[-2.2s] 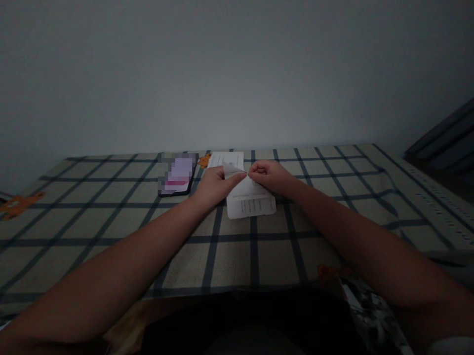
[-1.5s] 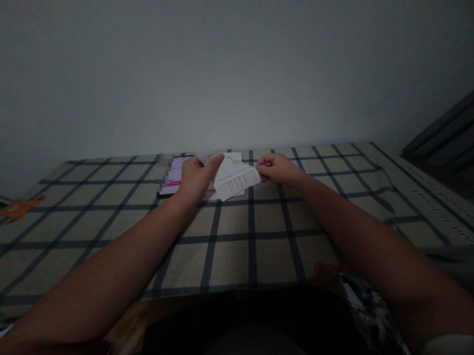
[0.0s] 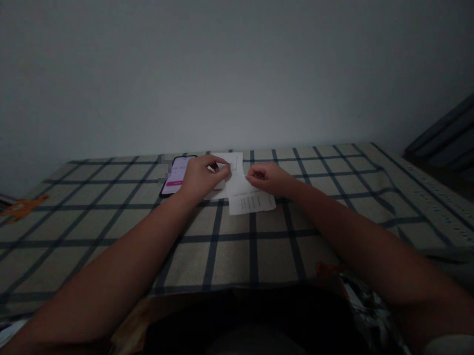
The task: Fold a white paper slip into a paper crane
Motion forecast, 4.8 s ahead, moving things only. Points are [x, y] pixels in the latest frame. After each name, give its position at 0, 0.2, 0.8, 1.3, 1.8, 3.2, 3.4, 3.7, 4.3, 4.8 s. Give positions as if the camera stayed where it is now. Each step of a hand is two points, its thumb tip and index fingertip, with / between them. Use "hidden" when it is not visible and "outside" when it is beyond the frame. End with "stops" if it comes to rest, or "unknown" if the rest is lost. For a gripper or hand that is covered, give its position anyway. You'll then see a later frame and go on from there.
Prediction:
white printed paper slip: [247, 194] [246, 194] [243, 185] [243, 182] [241, 180] [237, 174] [236, 179] stops
left hand: [229, 168]/[229, 166] [222, 165]/[222, 164] [215, 147]/[226, 163] [239, 172]/[235, 181] [237, 168]/[235, 176] [237, 169]/[236, 162] [230, 169]/[231, 163] [224, 164]/[231, 169] [240, 168]/[239, 167] [239, 169]/[238, 169]
right hand: [249, 179]/[255, 183] [249, 179]/[255, 183] [250, 171]/[256, 178] [249, 173]/[248, 174] [250, 171]/[246, 170] [256, 163]/[253, 159] [258, 166]/[253, 162] [257, 162]/[253, 165] [253, 167]/[251, 147] [251, 164]/[250, 163]

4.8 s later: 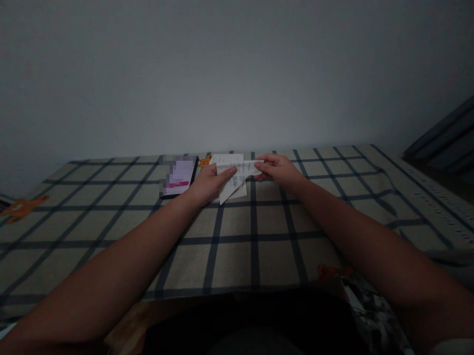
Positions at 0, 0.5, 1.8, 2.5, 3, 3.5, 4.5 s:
left hand: [240, 170]/[239, 170] [236, 166]/[237, 168] [243, 174]/[243, 179] [243, 174]/[241, 178] [233, 166]/[235, 173] [243, 175]/[242, 177] [237, 168]/[236, 169]
right hand: [252, 165]/[251, 164] [252, 166]/[252, 166] [247, 173]/[251, 178] [248, 173]/[251, 178] [249, 169]/[249, 173] [247, 174]/[248, 178] [250, 166]/[255, 175]

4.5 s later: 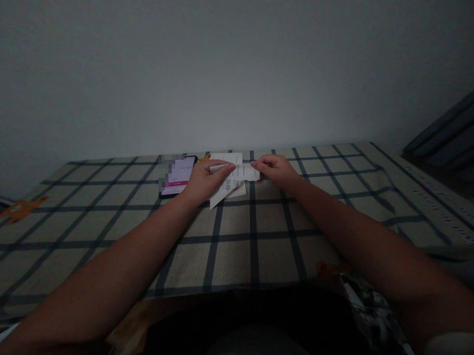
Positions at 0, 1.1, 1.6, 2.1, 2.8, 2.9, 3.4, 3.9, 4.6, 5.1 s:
white printed paper slip: [233, 181] [232, 178] [232, 185] [232, 185] [236, 179] [235, 172] [238, 170] [238, 171] [238, 178] [240, 181]
left hand: [236, 167]/[235, 168] [231, 167]/[231, 166] [237, 172]/[237, 171] [238, 173]/[237, 171] [223, 167]/[224, 165] [217, 161]/[219, 161] [238, 170]/[236, 174] [238, 171]/[238, 170] [237, 171]/[237, 167] [242, 179]/[243, 172]
right hand: [249, 165]/[254, 174] [260, 164]/[257, 165] [247, 174]/[250, 180] [245, 176]/[249, 181] [252, 168]/[256, 175] [256, 163]/[260, 170] [255, 163]/[253, 163] [253, 168]/[248, 166] [253, 171]/[250, 170] [251, 171]/[252, 172]

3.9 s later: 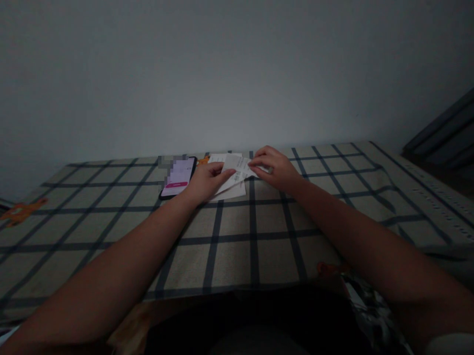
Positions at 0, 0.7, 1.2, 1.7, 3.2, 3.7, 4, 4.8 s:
white printed paper slip: [237, 172] [237, 178] [240, 181] [241, 182] [239, 181] [243, 197] [241, 202] [236, 189]
left hand: [237, 171]/[237, 171] [236, 172]/[236, 167] [242, 180]/[242, 172] [244, 181]/[241, 163] [235, 166]/[235, 165] [243, 177]/[240, 184] [243, 179]/[244, 178] [229, 166]/[231, 166]
right hand: [252, 168]/[247, 166] [252, 171]/[249, 170] [250, 172]/[251, 172] [250, 171]/[250, 172] [250, 168]/[254, 170] [249, 174]/[251, 176] [247, 180]/[248, 180] [257, 174]/[259, 174]

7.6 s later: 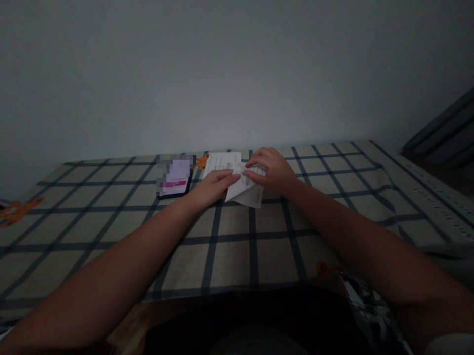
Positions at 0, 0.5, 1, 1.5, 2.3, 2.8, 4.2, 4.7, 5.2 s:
white printed paper slip: [244, 187] [244, 185] [254, 182] [236, 175] [236, 199] [237, 206] [234, 214] [235, 217] [231, 214]
left hand: [242, 175]/[242, 185] [237, 175]/[239, 173] [230, 161]/[240, 155] [233, 164]/[237, 155] [241, 179]/[240, 177] [241, 180]/[239, 183] stops
right hand: [244, 173]/[248, 169] [251, 164]/[250, 164] [249, 170]/[249, 171] [258, 169]/[256, 175] [242, 166]/[239, 167] [244, 178]/[244, 176] [243, 183]/[244, 185] stops

